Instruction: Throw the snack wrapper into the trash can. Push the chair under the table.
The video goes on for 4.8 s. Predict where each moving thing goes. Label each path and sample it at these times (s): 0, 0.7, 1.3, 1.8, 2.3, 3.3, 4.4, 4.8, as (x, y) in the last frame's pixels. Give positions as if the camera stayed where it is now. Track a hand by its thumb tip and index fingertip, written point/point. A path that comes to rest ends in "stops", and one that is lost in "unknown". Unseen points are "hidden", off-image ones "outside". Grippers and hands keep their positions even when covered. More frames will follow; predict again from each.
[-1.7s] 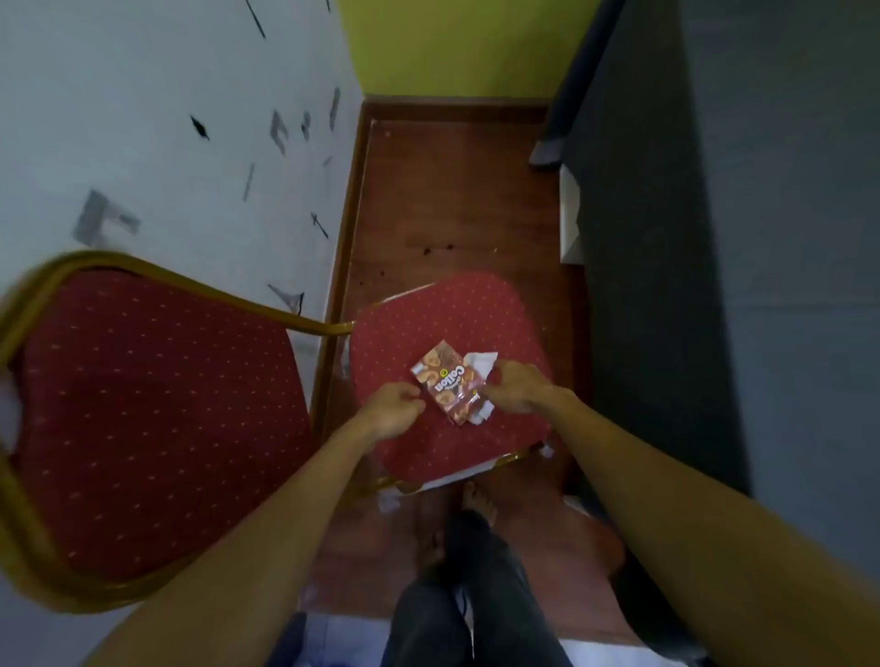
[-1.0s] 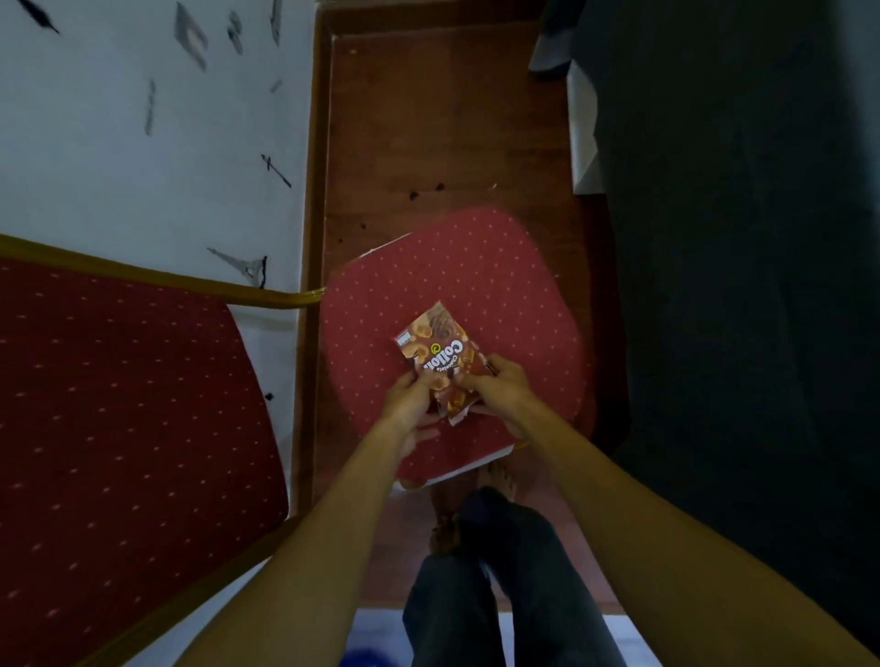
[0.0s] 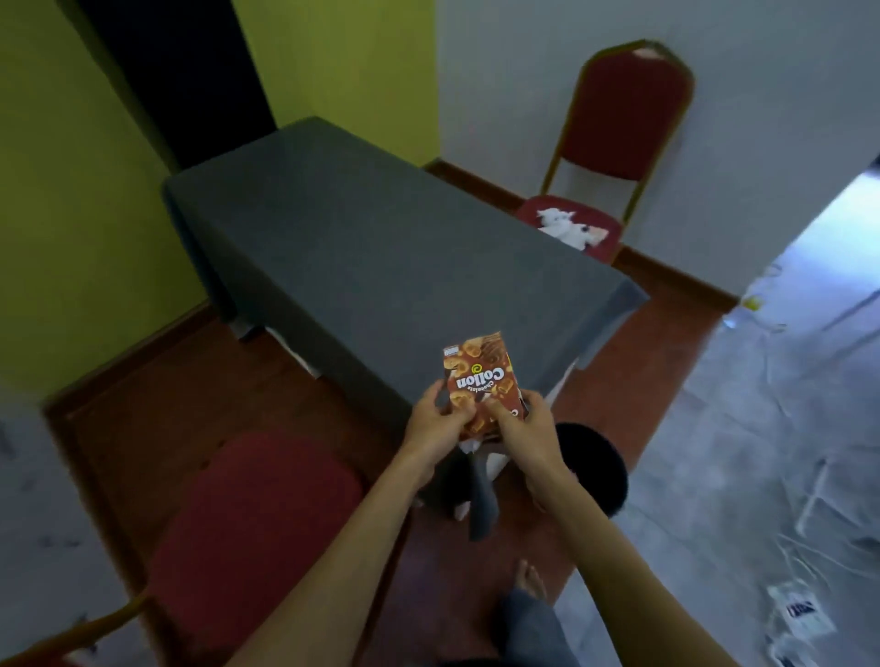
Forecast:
brown Collon snack wrapper: (483, 381) (602, 448) (576, 478) (570, 483) stops
red chair with gold frame: (234, 550) (234, 550) (234, 550) (234, 550) (234, 550) (195, 608) (243, 508) (260, 456)
left hand: (476, 404)/(454, 381) (605, 440)/(617, 437) (570, 470)/(572, 466) (569, 444)/(570, 426) (344, 504)/(346, 472) outside outside (73, 535)/(64, 511)
right hand: (485, 399)/(501, 395) (614, 441)/(626, 448) (580, 473)/(598, 472) (569, 457)/(576, 445) (376, 502)/(371, 481) outside outside (111, 602)/(124, 537)

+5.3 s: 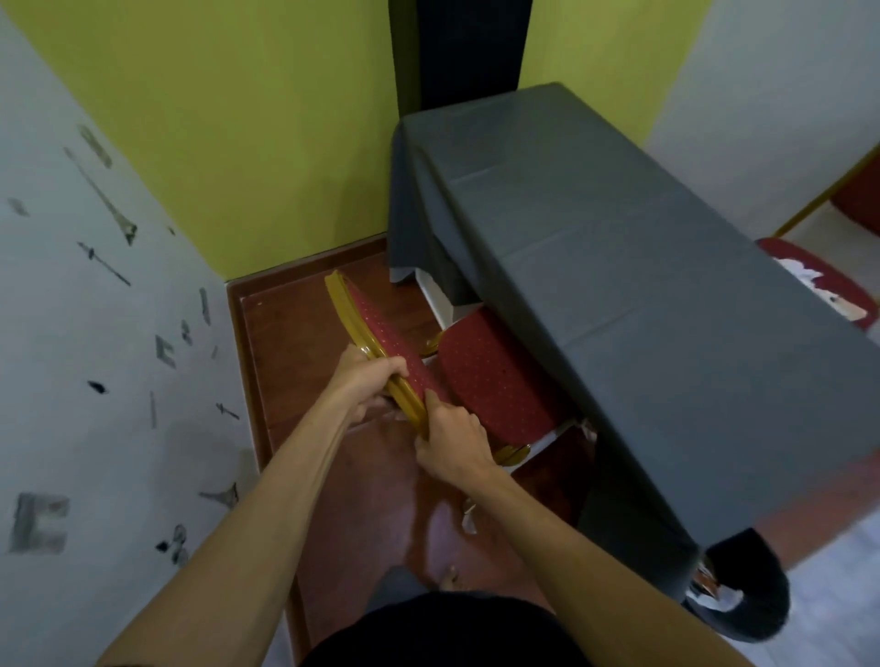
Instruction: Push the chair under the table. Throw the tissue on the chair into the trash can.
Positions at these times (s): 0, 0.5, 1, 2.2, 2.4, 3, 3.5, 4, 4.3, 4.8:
red chair with gold frame: (461, 378) (444, 340) (441, 332) (442, 340) stops
left hand: (407, 375)/(398, 354) (438, 325)/(433, 318) (427, 307)/(426, 299) (472, 370)/(462, 373) (517, 418)/(505, 433) outside outside outside outside outside
right hand: (419, 437)/(430, 390) (446, 381)/(448, 354) (432, 363)/(439, 332) (530, 412)/(522, 401) (609, 462)/(602, 443) outside outside outside outside outside

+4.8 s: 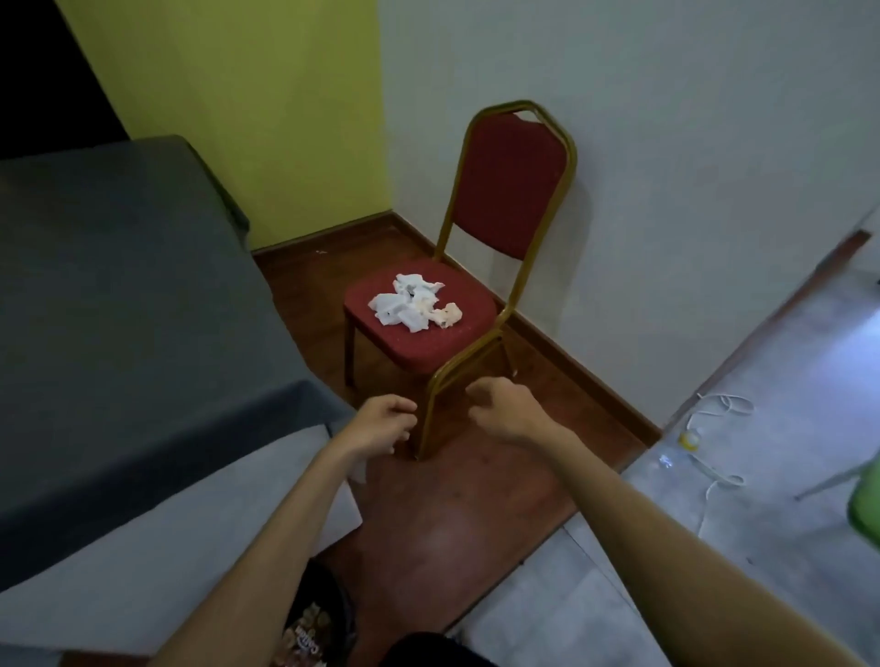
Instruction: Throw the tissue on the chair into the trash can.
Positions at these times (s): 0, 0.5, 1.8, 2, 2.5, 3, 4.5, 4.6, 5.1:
crumpled white tissues: (413, 304) (413, 304) (421, 310) (409, 318) (321, 369) (223, 548) (284, 640) stops
left hand: (415, 413)/(418, 405) (433, 340)/(436, 337) (414, 320)/(421, 319) (406, 326)/(410, 320) (333, 389)/(330, 366) (221, 582)/(220, 544) (339, 542)/(331, 516) (373, 507)/(365, 481) (464, 356)/(460, 341)
right hand: (478, 413)/(465, 396) (476, 316)/(467, 307) (435, 320)/(429, 320) (426, 324)/(419, 323) (356, 377)/(342, 372) (254, 549)/(246, 548) (368, 519)/(342, 508) (399, 485)/(373, 468) (485, 354)/(470, 342)

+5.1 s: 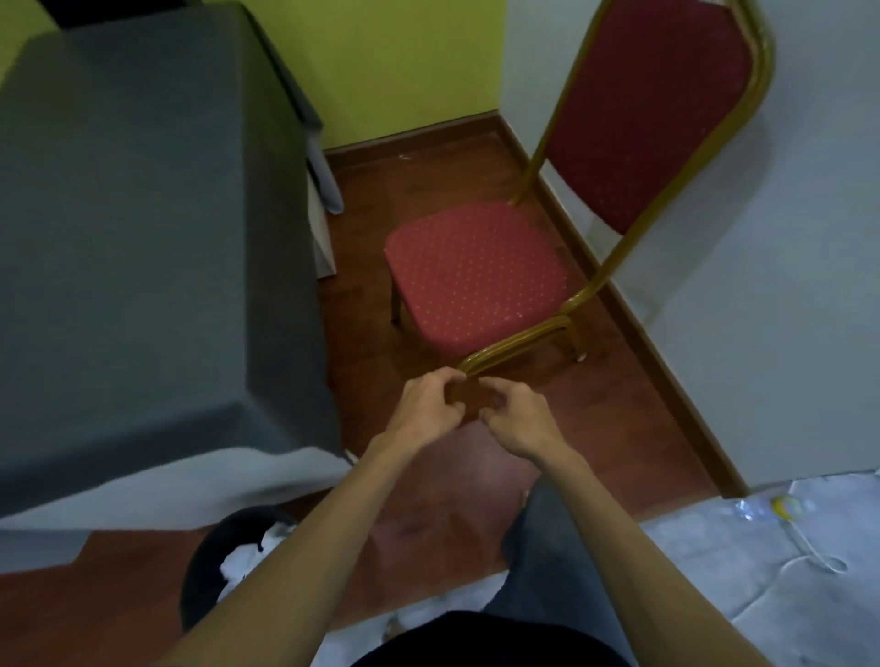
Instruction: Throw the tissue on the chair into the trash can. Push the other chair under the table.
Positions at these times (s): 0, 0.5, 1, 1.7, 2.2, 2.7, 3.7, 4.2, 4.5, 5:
red chair with gold frame: (536, 254) (536, 254) (536, 254) (523, 251) (512, 260) (455, 257) (364, 253) (352, 246) (338, 235) (330, 236)
left hand: (459, 404)/(465, 375) (592, 245)/(592, 224) (669, 138)/(666, 124) (782, 70)/(706, 61) (780, 63)/(690, 55) (672, 84)/(596, 70) (465, 126)/(431, 91) (429, 112)/(396, 76) (397, 103)/(363, 69) (381, 105)/(349, 71)
right hand: (486, 411)/(477, 381) (658, 223)/(645, 209) (730, 94)/(725, 83) outside (695, 8)/(689, 10) (603, 25)/(613, 16) (429, 49)/(432, 59) (394, 35)/(397, 42) (361, 31)/(363, 28) (337, 36)/(342, 48)

